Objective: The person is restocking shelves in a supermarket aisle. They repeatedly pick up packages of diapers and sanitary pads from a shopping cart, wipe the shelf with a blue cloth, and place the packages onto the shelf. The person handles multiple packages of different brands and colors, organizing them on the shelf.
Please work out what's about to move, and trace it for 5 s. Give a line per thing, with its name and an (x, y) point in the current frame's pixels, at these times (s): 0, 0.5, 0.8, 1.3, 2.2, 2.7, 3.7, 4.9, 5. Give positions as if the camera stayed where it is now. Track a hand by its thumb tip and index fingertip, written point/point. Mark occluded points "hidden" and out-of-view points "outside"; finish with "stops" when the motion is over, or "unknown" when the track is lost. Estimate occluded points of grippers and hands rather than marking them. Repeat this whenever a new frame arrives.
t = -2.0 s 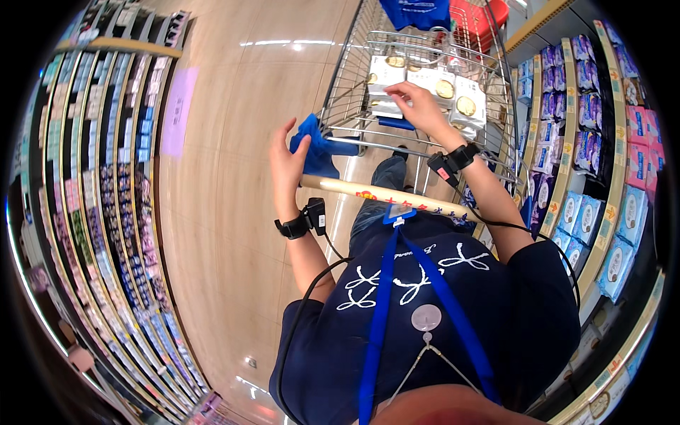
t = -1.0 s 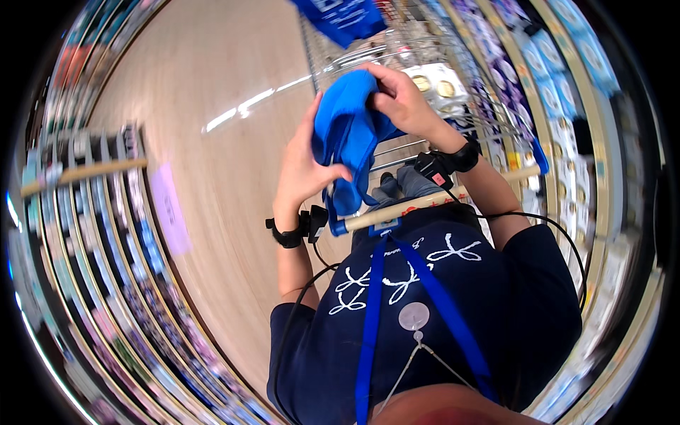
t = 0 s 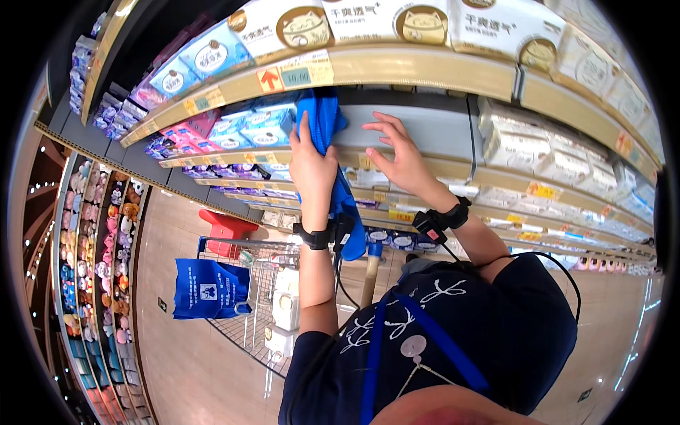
blue cloth: (329, 154) (370, 154) (430, 176) (367, 140) (261, 416) (313, 397) (307, 403) stops
white sanitary pad pack with gold cat logo: (271, 342) (271, 342) (271, 342) (271, 342) (271, 342) (271, 342) (273, 351) (290, 317) (289, 314)
white sanitary pad pack with gold cat logo: (291, 289) (291, 289) (291, 289) (291, 289) (291, 289) (291, 289) (291, 289) (268, 297) (267, 293)
left hand: (330, 146)/(305, 114) (391, 137)/(385, 132) (453, 151)/(446, 148) (360, 152)/(344, 133) (288, 419)/(272, 424) (297, 410)/(289, 400) (267, 355)/(279, 349) (274, 317)/(287, 309) (271, 315)/(281, 308)
right hand: (368, 151)/(368, 127) (387, 128)/(388, 108) (454, 134)/(451, 122) (401, 140)/(392, 133) (282, 387)/(258, 400) (306, 361)/(307, 360) (277, 357)/(293, 352) (262, 291)/(270, 273) (262, 284)/(271, 269)

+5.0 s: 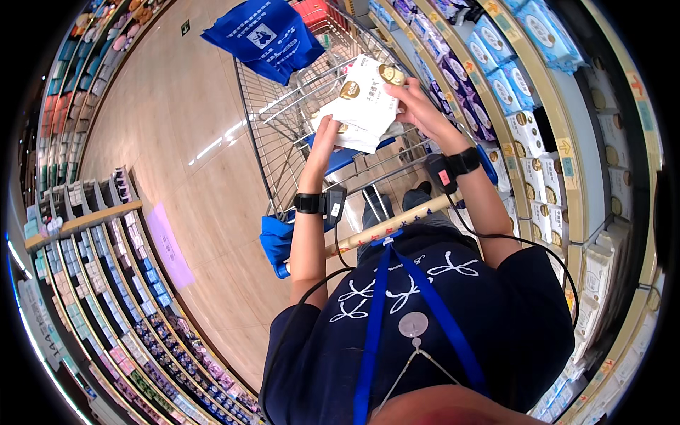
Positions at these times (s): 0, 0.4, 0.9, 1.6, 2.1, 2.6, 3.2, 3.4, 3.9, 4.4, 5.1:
white sanitary pad pack with gold cat logo: (348, 130) (439, 111) (524, 103) (517, 88) (502, 79) (515, 81) (551, 99) (566, 107) (580, 108) (578, 114) (581, 90)
white sanitary pad pack with gold cat logo: (370, 95) (507, 115) (603, 181) (606, 160) (594, 124) (588, 93) (636, 131) stops
left hand: (335, 114)/(342, 115) (408, 104)/(409, 90) (500, 87)/(494, 74) (493, 66)/(489, 65) (480, 66)/(471, 53) (492, 72)/(490, 57) (524, 57)/(517, 60) (542, 77)/(539, 65) (563, 112)/(553, 62) (557, 122)/(566, 68) (529, 74)/(537, 62)
right hand: (385, 84)/(392, 80) (538, 110)/(503, 92) (600, 203)/(594, 165) (594, 175)/(593, 152) (570, 127)/(592, 142) (564, 97)/(574, 113) (561, 129)/(578, 98) (584, 132)/(560, 99) (567, 136)/(582, 128) (568, 143)/(609, 138) (572, 108)/(599, 112)

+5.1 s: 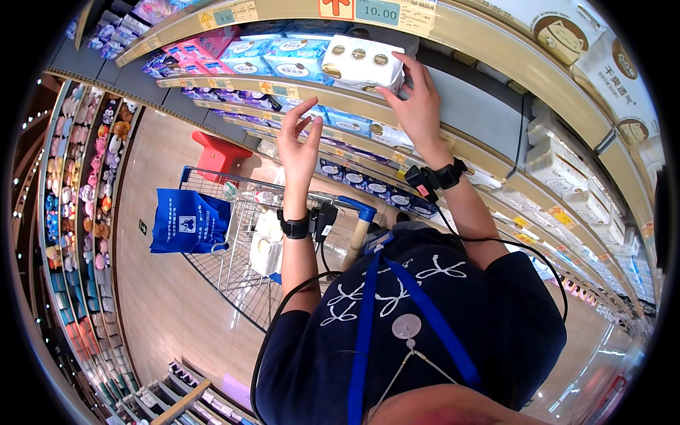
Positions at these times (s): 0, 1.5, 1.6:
left hand: (319, 118)/(314, 99) (264, 257)/(276, 254) (263, 258)/(277, 255)
right hand: (378, 87)/(396, 55) (274, 242)/(269, 235) (273, 244)/(268, 236)

